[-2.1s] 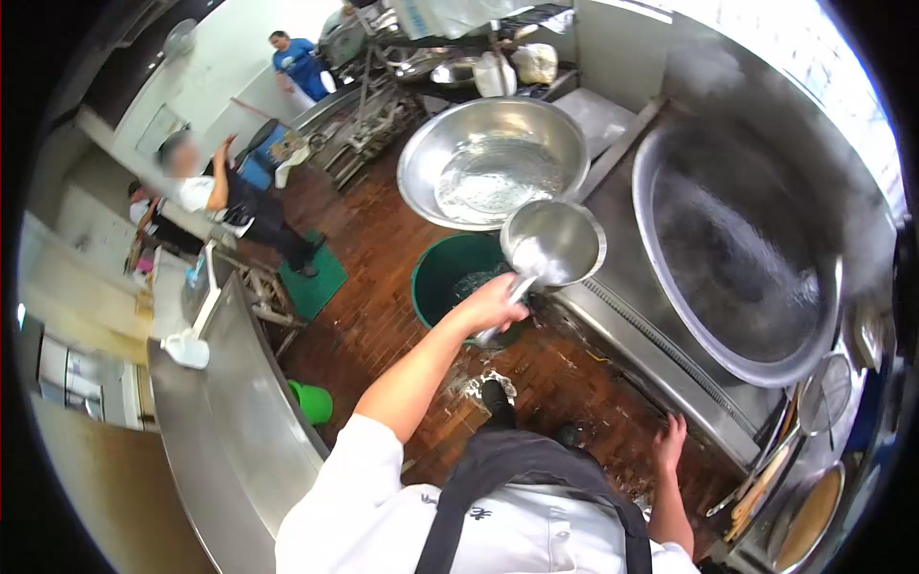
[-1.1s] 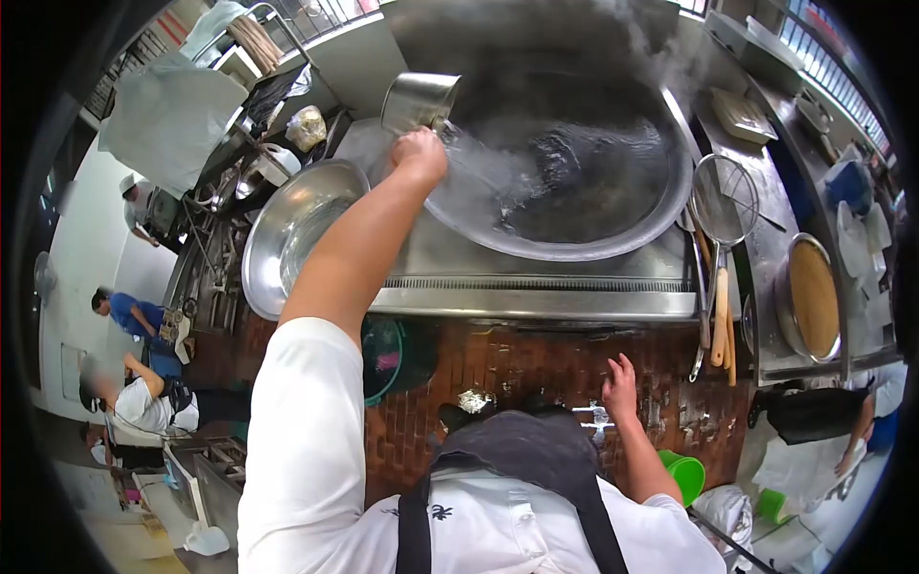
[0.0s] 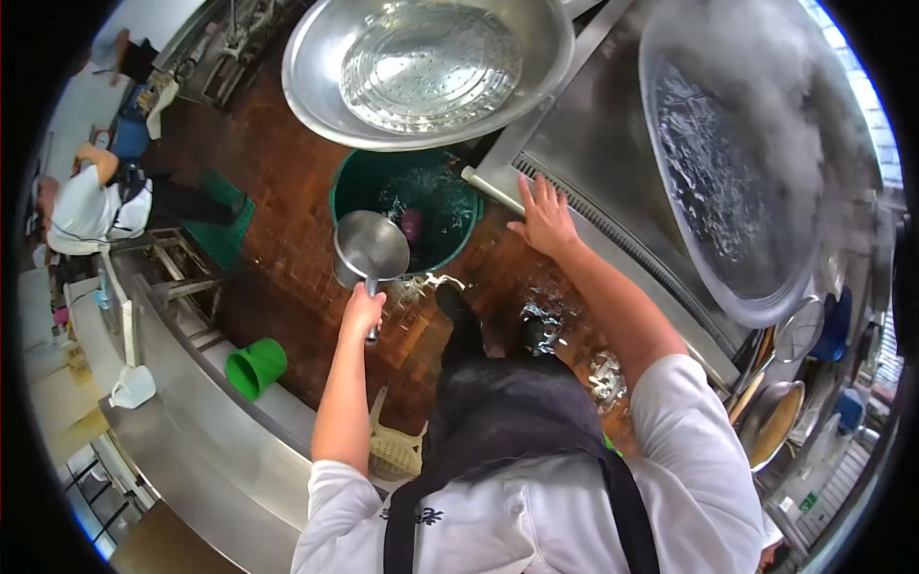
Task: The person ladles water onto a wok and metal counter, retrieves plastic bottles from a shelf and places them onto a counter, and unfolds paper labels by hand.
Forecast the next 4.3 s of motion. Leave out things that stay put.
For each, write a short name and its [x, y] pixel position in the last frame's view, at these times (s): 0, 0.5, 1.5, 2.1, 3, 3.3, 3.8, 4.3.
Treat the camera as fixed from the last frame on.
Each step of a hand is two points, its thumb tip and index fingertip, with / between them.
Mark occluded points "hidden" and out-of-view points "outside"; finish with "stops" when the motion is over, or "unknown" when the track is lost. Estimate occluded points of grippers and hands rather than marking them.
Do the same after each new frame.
steel ladle with handle: [370, 251] [397, 236] [433, 218] [417, 229] [746, 143] [765, 122] [732, 99] [356, 227]
left hand: [382, 294]/[374, 291] [407, 228]/[402, 222] [405, 237]/[407, 222] [415, 305]/[405, 293] [709, 188]/[698, 155] [740, 157]/[735, 128] [676, 172]/[680, 131] [390, 271]/[375, 265]
right hand: [517, 219]/[529, 176] [512, 216]/[521, 172] [513, 214]/[519, 169] [524, 217]/[536, 174] [675, 377]/[695, 361] [675, 378]/[695, 363] [638, 333]/[653, 307] [514, 214]/[528, 168]

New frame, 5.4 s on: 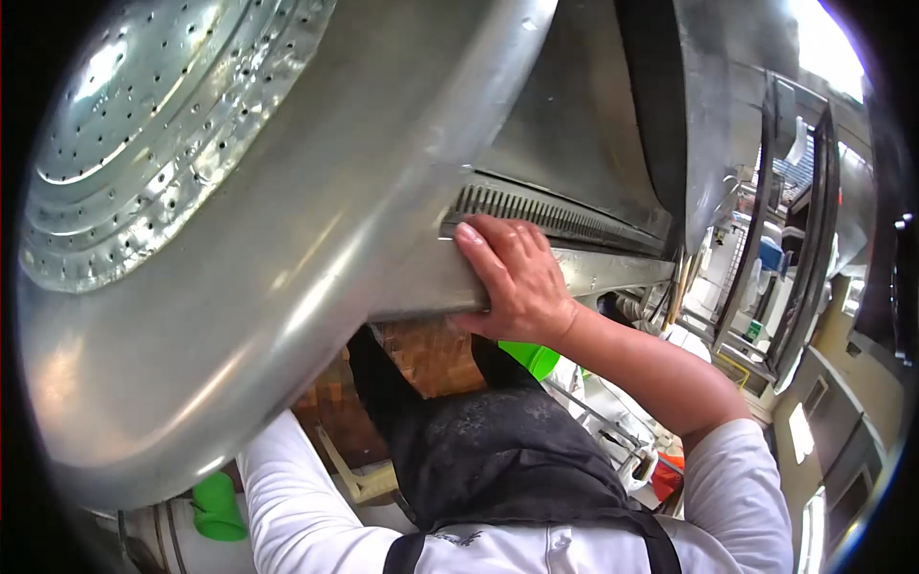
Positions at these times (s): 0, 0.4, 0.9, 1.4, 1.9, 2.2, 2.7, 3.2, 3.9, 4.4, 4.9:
steel ladle with handle: [255, 335] [262, 292] [343, 524] [762, 553] [893, 289] [860, 264] [823, 281] [706, 346] [812, 324] [762, 339] [761, 336]
left hand: [246, 308]/[237, 292] [244, 359]/[231, 332] [399, 556]/[377, 562] outside [766, 517]/[783, 536] [769, 453]/[778, 475] [732, 408]/[756, 374] [614, 394]/[591, 398] [758, 370]/[761, 334] [720, 364]/[713, 340] [755, 466]/[757, 452]
right hand: [465, 314]/[454, 228] [468, 317]/[473, 231] [491, 329]/[509, 247] [515, 323]/[535, 266] [565, 324]/[572, 296] [564, 330]/[571, 295] [563, 331]/[566, 294] [597, 357]/[593, 320] [768, 341]/[771, 330] [753, 334]/[749, 332] [743, 313]/[740, 304]

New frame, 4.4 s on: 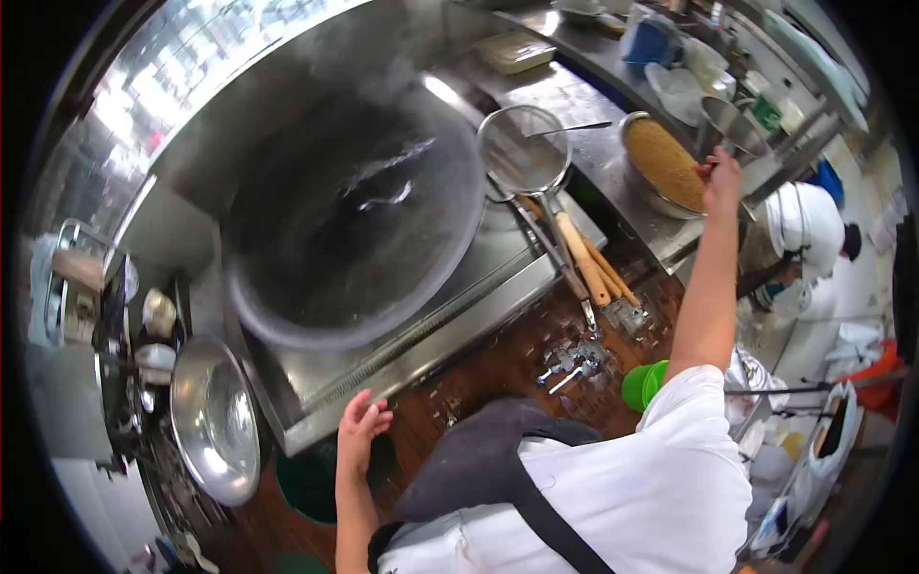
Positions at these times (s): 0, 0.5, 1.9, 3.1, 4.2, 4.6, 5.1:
left hand: [374, 406]/[369, 392] [421, 532]/[434, 507] outside outside outside outside outside
right hand: [719, 147]/[717, 152] [650, 172]/[646, 165] outside outside outside outside outside

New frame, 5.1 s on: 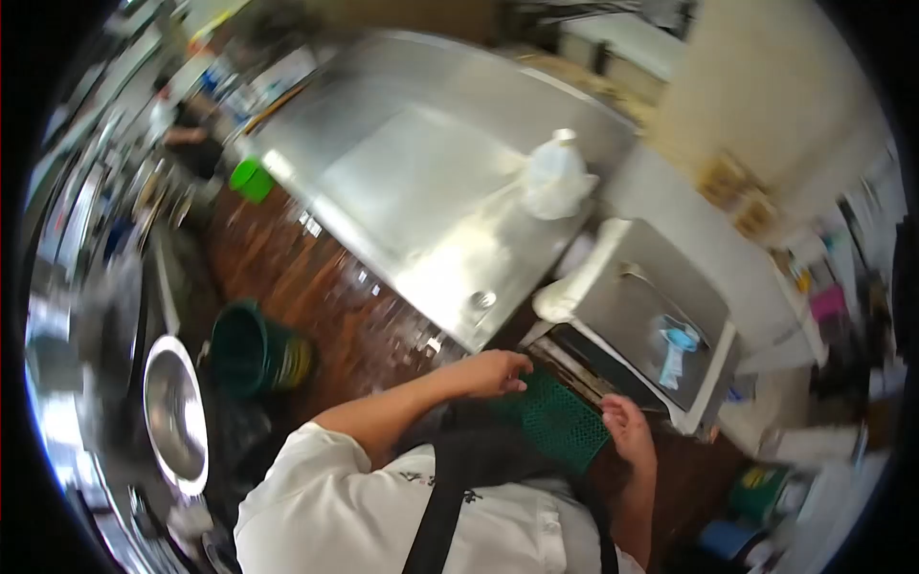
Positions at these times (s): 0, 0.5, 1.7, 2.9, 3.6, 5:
clear bottle with blue cap and orange label: hidden hidden hidden [207, 63] [222, 57] [211, 91]
unlabelled clear bottle with green cap: hidden hidden hidden [233, 46] [233, 46] [205, 63]
left hand: [524, 390]/[529, 372] [344, 379]/[343, 365] [210, 241]/[211, 242] [187, 148]/[190, 148] [212, 86]/[222, 78] [209, 91]/[214, 87]
right hand: [605, 417]/[608, 399] [387, 345]/[380, 333] [208, 186]/[206, 187] [197, 102]/[196, 100] [221, 46]/[223, 40] [205, 61]/[204, 60]

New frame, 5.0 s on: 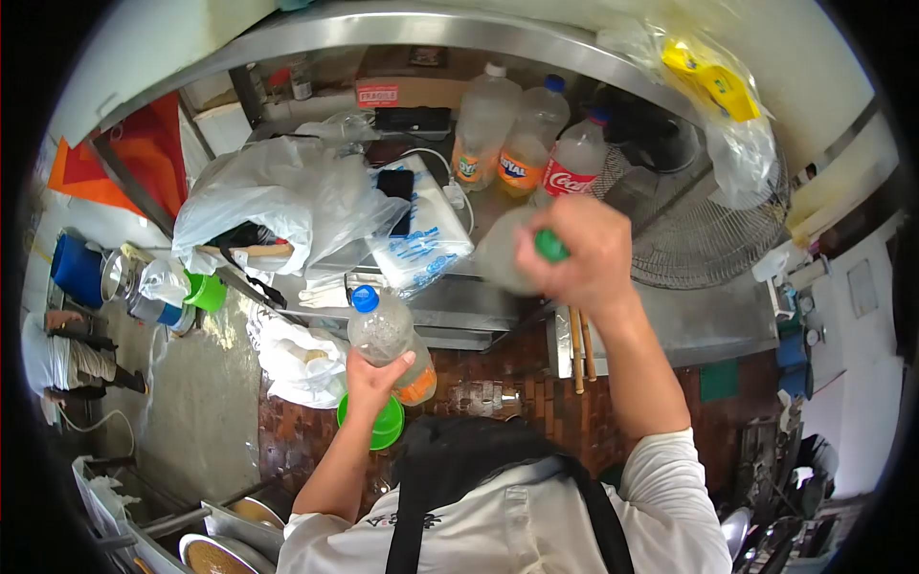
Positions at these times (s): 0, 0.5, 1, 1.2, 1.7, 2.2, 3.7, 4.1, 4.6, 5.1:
clear bottle with blue cap and orange label: [389, 344] [467, 348] [444, 369] [432, 369] [428, 374] [487, 392] [769, 396] [789, 392] [806, 374] [814, 352]
unlabelled clear bottle with green cap: [517, 251] [433, 452] [418, 457] [410, 459] [403, 459] [432, 459] [762, 392] [784, 384] [802, 378] [809, 356]
Royal orange soda bottle with dark blue cap: [530, 139] [530, 139] [530, 139] [525, 143] [528, 156] [599, 341] [762, 486] [788, 454] [813, 427] [823, 384]
Coca-Cola bottle with red label: [573, 165] [573, 165] [563, 180] [561, 179] [570, 206] [630, 399] [763, 500] [787, 461] [813, 439] [824, 395]
left hand: [411, 355]/[392, 328] [479, 397]/[477, 357] [457, 403]/[448, 357] [447, 405]/[440, 363] [445, 406]/[436, 362] [500, 421]/[505, 381] [773, 405]/[772, 398] [793, 394]/[791, 393] [809, 381]/[808, 375] [816, 356]/[815, 350]
right hand: [521, 234]/[541, 231] [457, 487]/[447, 438] [544, 101]/[562, 64] [539, 96]/[551, 65] [550, 125]/[556, 109] [666, 357]/[678, 337] [782, 486]/[786, 487] [803, 459]/[806, 462] [823, 428]/[826, 427] [833, 389]/[836, 388]

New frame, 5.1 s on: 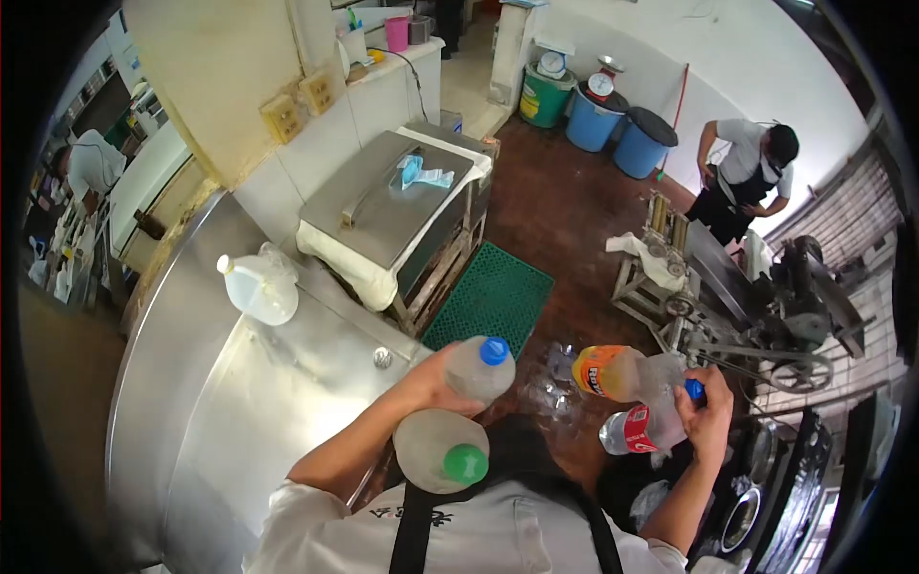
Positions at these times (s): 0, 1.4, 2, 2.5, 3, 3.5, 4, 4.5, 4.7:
clear bottle with blue cap and orange label: [478, 373] [431, 156] [448, 143] [449, 124] [441, 102] [371, 141] [343, 138] [350, 142] [354, 146]
unlabelled clear bottle with green cap: [441, 451] [466, 209] [501, 182] [495, 161] [487, 109] [417, 61] [378, 121] stops
Royal orange soda bottle with dark blue cap: [629, 376] [451, 111] [423, 101] stops
Coca-Cola bottle with red label: [643, 428] [479, 120] [447, 108] [446, 101] stops
left hand: [479, 406]/[484, 356] [453, 152]/[418, 153] [468, 138]/[429, 146] [469, 119]/[433, 126] [451, 95]/[428, 108] [390, 135]/[363, 138] [360, 131]/[336, 134] [363, 137]/[340, 142] [382, 157]/[361, 161]
right hand: [678, 392]/[692, 380] [452, 83]/[452, 76] [422, 73]/[420, 60] [435, 65]/[433, 57] [508, 54]/[474, 51] [426, 37]/[416, 36] [365, 100]/[367, 100] [431, 139]/[427, 132] [452, 153]/[446, 147]

